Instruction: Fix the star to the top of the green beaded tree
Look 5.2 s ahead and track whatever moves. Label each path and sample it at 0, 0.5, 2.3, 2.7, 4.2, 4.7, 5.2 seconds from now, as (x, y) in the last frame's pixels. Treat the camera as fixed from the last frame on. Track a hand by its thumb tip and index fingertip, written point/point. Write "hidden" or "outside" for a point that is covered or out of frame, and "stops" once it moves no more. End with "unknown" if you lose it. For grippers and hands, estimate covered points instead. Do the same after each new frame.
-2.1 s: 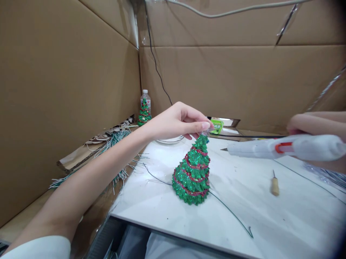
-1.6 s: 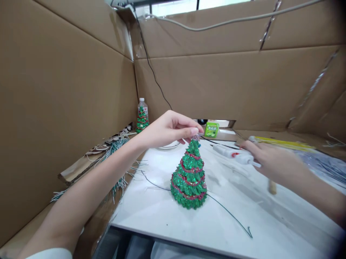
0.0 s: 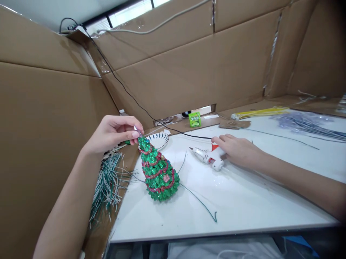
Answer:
green beaded tree with star topper: (157, 171) (153, 159) (114, 145) (117, 142) (155, 162) (159, 164) (160, 164)
green wire with hooked end: (199, 199) (180, 164) hidden hidden hidden hidden hidden
left hand: (142, 134)/(142, 132) (139, 126)/(138, 123) (86, 101)/(82, 94) (78, 97)/(72, 88) (146, 131)/(146, 125) (149, 131)/(150, 130) (145, 137)/(150, 130)
right hand: (228, 151)/(216, 145) (226, 151)/(217, 147) (142, 179)/(130, 173) (142, 156)/(142, 157) (153, 148)/(155, 148) (135, 152)/(141, 155) (170, 111)/(168, 122)

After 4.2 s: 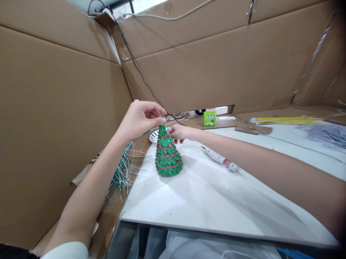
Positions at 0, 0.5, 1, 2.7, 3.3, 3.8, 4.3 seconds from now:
left hand: (167, 121)/(167, 116) (170, 122)/(170, 121) (166, 127)/(171, 121) (137, 121)/(146, 112) (140, 106)/(144, 101) (149, 105)/(148, 100) (150, 107)/(150, 106)
right hand: (167, 140)/(168, 141) (150, 141)/(155, 146) (191, 105)/(186, 116) unknown

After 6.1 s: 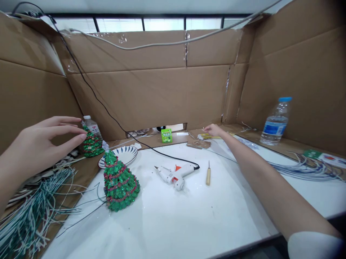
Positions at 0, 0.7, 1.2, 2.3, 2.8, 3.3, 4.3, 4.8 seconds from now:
left hand: (82, 136)/(85, 134) (84, 137)/(86, 135) (85, 138)/(87, 135) (85, 139)/(87, 136) (86, 139)/(87, 136) (86, 138)/(88, 137) (88, 139)/(89, 138) (90, 139)/(91, 138)

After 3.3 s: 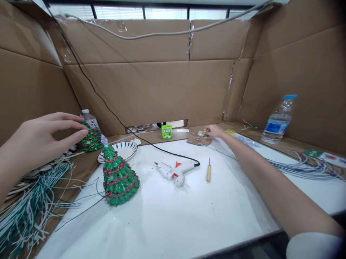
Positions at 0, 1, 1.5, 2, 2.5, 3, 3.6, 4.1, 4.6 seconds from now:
left hand: (84, 132)/(86, 131) (86, 133)/(88, 132) (88, 133)/(89, 132) (87, 134)/(90, 132) (88, 133)/(90, 133) (89, 134)/(90, 133) stops

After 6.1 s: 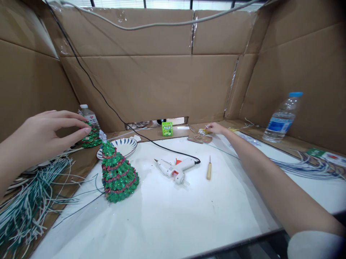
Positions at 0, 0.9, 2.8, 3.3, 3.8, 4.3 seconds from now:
bunch of yellow and white strands: (206, 132) (212, 127) (200, 97) (108, 162) (103, 166) (102, 163)
left hand: (88, 130)/(90, 129) (88, 131)/(92, 130) (51, 120)/(58, 110) (71, 160)/(85, 143) (65, 162)/(77, 147) (70, 169)/(78, 164)
right hand: (204, 130)/(205, 130) (206, 125)/(207, 124) (201, 72)/(202, 77) (93, 163)/(109, 166) (90, 163)/(107, 167) (106, 168)/(115, 171)

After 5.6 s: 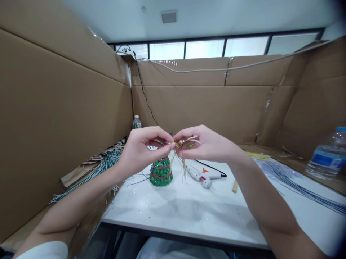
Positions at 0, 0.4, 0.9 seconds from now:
left hand: (174, 146)/(174, 144) (173, 145)/(174, 143) (174, 151)/(177, 152)
right hand: (180, 154)/(170, 147) (185, 146)/(172, 140) (186, 145)/(174, 139)

